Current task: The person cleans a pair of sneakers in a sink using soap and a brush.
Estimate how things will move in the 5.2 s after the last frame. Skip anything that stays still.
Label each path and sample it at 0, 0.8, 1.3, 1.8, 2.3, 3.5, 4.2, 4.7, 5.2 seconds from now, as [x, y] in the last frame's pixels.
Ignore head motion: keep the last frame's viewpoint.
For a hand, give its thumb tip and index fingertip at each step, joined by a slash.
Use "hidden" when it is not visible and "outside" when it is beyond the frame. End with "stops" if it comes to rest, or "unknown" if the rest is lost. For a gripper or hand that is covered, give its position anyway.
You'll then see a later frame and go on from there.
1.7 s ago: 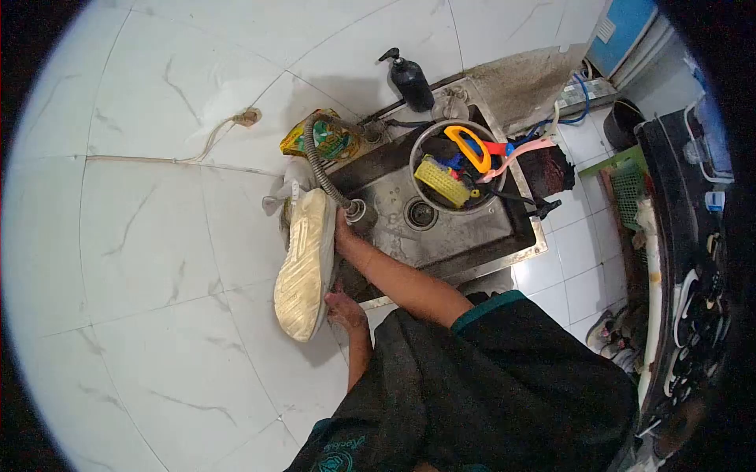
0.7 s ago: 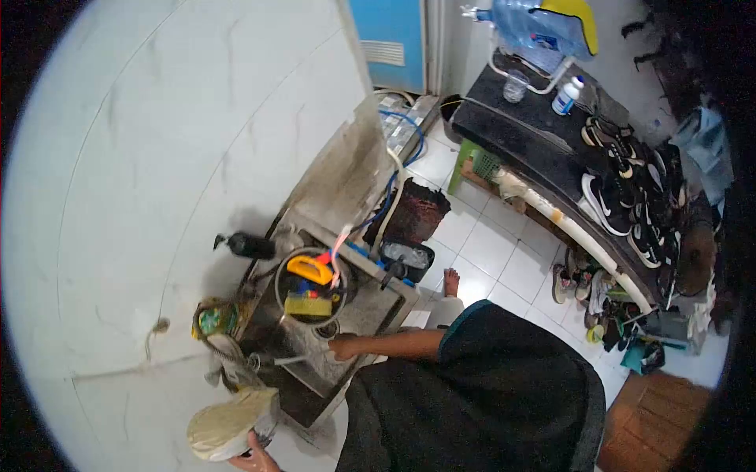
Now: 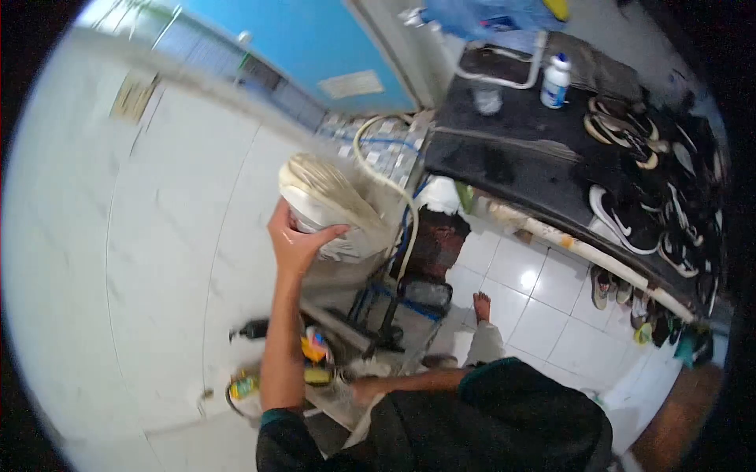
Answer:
white sneaker with clean cream sole: [331, 210] [512, 138] [501, 145] stops
left hand: [340, 225]/[309, 193] [520, 153]/[503, 120] [352, 275]/[339, 248] [292, 449]/[283, 454] [293, 426]/[289, 432] [349, 422]/[340, 430] [344, 425]/[340, 432] unknown
right hand: [359, 400]/[365, 395] [376, 350]/[380, 347] [347, 388]/[351, 383] [324, 410]/[327, 409] [310, 406]/[310, 403] [478, 90]/[474, 70] [471, 91]/[471, 74] unknown

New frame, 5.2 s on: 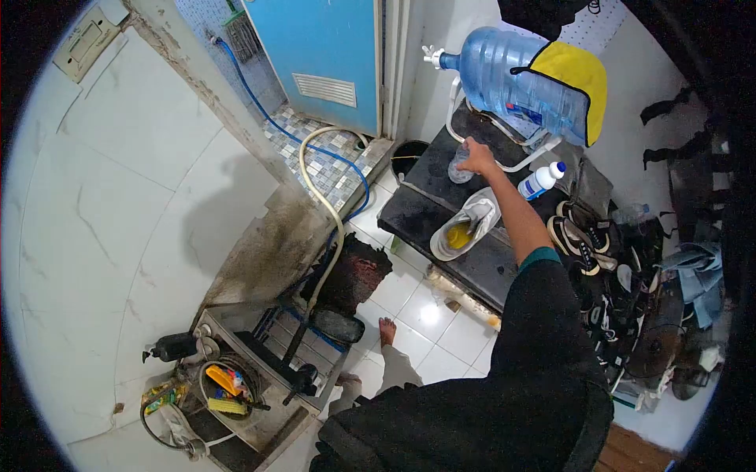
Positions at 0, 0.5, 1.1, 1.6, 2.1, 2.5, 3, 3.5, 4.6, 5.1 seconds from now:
white sneaker with dirty sole: [180, 425] [180, 425] [178, 443] [183, 446] [223, 449] [251, 431] [195, 441] [223, 436] [206, 452] [203, 467]

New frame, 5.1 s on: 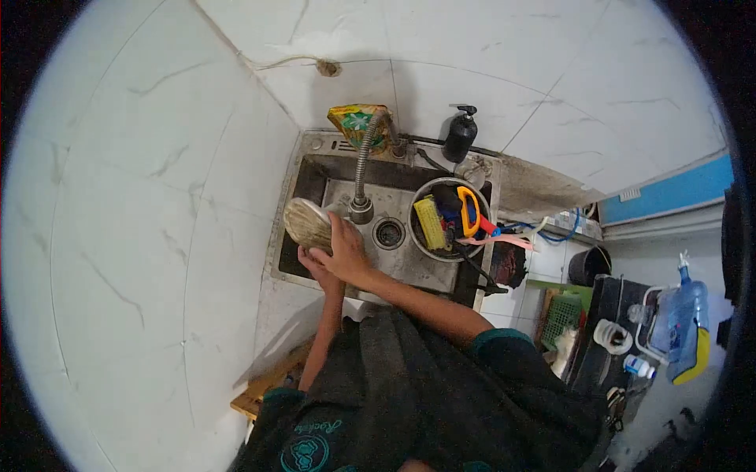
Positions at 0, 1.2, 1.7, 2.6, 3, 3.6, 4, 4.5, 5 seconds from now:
white sneaker with dirty sole: [310, 227] [336, 243] stops
black-handled brush: [475, 267] [475, 267] [456, 253] [448, 148] [447, 146] [452, 150] [450, 152] [447, 158] [421, 174]
left hand: [340, 248]/[300, 242] [327, 261]/[332, 223] [330, 264]/[337, 222] [331, 260]/[330, 220] stops
right hand: [320, 244]/[332, 216] [465, 255]/[481, 248] [457, 256]/[456, 253] [468, 103]/[445, 130] [472, 103]/[449, 126] [472, 102]/[456, 128] [469, 103]/[454, 131] [464, 109]/[449, 135] [423, 173]/[418, 174]

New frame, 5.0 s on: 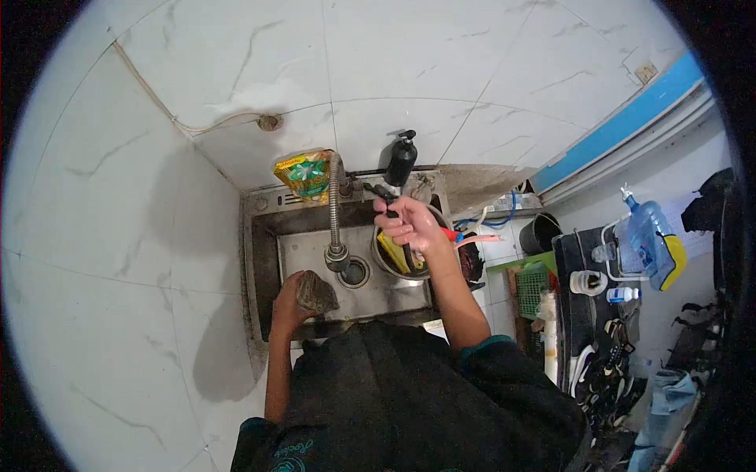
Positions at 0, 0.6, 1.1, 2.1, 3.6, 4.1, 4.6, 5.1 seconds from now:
black-handled brush: [390, 206] [356, 309] [327, 290] [330, 289] [327, 297] [333, 290] [332, 288] [325, 309]
left hand: [317, 313]/[303, 274] [322, 318]/[304, 279] [326, 319]/[308, 285] [328, 318]/[309, 286] [325, 316]/[306, 286] [329, 318]/[311, 289] [321, 326]/[302, 296] [326, 316]/[307, 288]
right hand: [392, 205]/[387, 207] [352, 309]/[351, 310] [328, 296]/[330, 290] [327, 299]/[330, 300] [323, 303]/[326, 306] [330, 291]/[332, 295] [326, 294]/[329, 299] [328, 306]/[331, 309]

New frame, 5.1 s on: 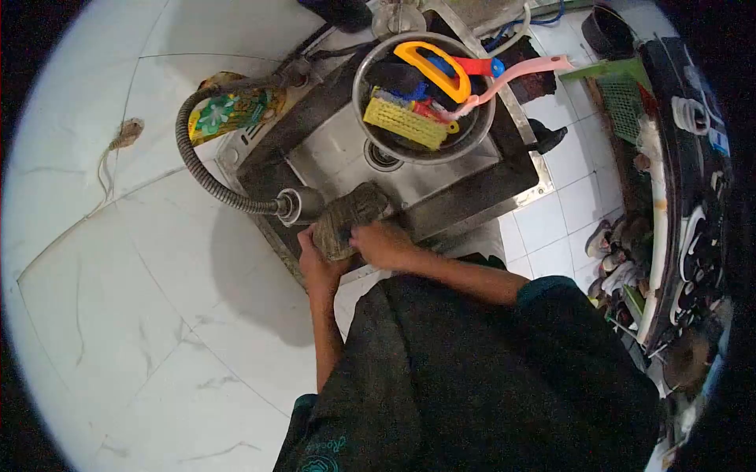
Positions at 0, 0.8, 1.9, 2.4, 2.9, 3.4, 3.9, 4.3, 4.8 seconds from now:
white sneaker with dirty sole: [347, 219] [344, 230] [343, 226] [343, 233] [343, 233] [341, 236] [341, 238] [339, 232] [336, 234]
black-handled brush: [353, 236] [349, 209] [369, 196] [365, 200] [359, 199] [354, 205] [348, 217] [362, 231] [348, 225]
left hand: [354, 248]/[317, 228] [359, 252]/[320, 233] [352, 255]/[312, 226] [358, 255]/[315, 226] [354, 258]/[317, 231] [353, 265]/[315, 239] [349, 260]/[312, 237] [353, 246]/[316, 228] [352, 254]/[310, 229]
right hand: [353, 233]/[362, 230] [349, 226]/[357, 226] [369, 212]/[373, 209] [367, 211]/[371, 208] [364, 207]/[368, 204] [361, 216]/[365, 214] [353, 221]/[359, 218] [356, 225]/[369, 225] [351, 240]/[363, 240]

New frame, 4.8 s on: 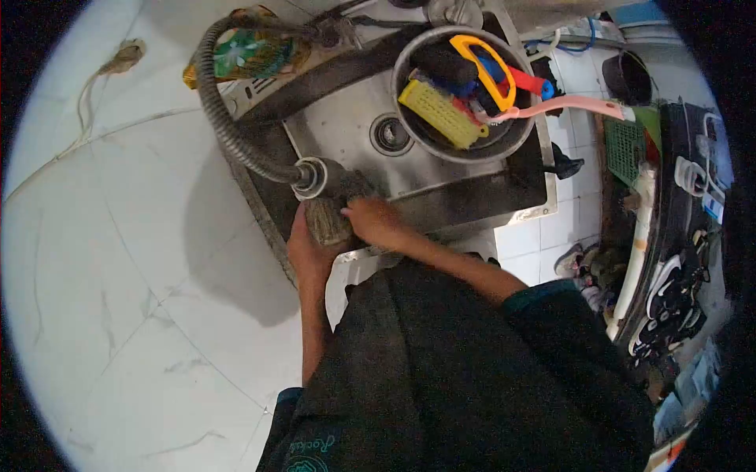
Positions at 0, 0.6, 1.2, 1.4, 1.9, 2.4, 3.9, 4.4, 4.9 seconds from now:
white sneaker with dirty sole: [334, 214] [329, 216] [331, 211] [332, 210] [324, 223] [327, 220] [322, 231] [318, 228] [316, 225]
black-handled brush: [346, 205] [327, 209] [316, 228] [313, 230] [348, 205] [360, 192] hidden hidden hidden
left hand: [348, 238]/[307, 204] [346, 240]/[308, 204] [340, 234]/[300, 203] [338, 237]/[301, 206] [334, 244]/[296, 214] [341, 243]/[303, 212] [335, 250]/[297, 219] [332, 246]/[295, 217] [334, 243]/[295, 213]
right hand: [347, 222]/[358, 224] [336, 240]/[347, 238] [322, 231]/[336, 229] [324, 231]/[337, 228] [343, 213]/[354, 213] [356, 201]/[367, 203] [333, 210]/[342, 213] [326, 220]/[337, 221] [327, 213]/[341, 214]

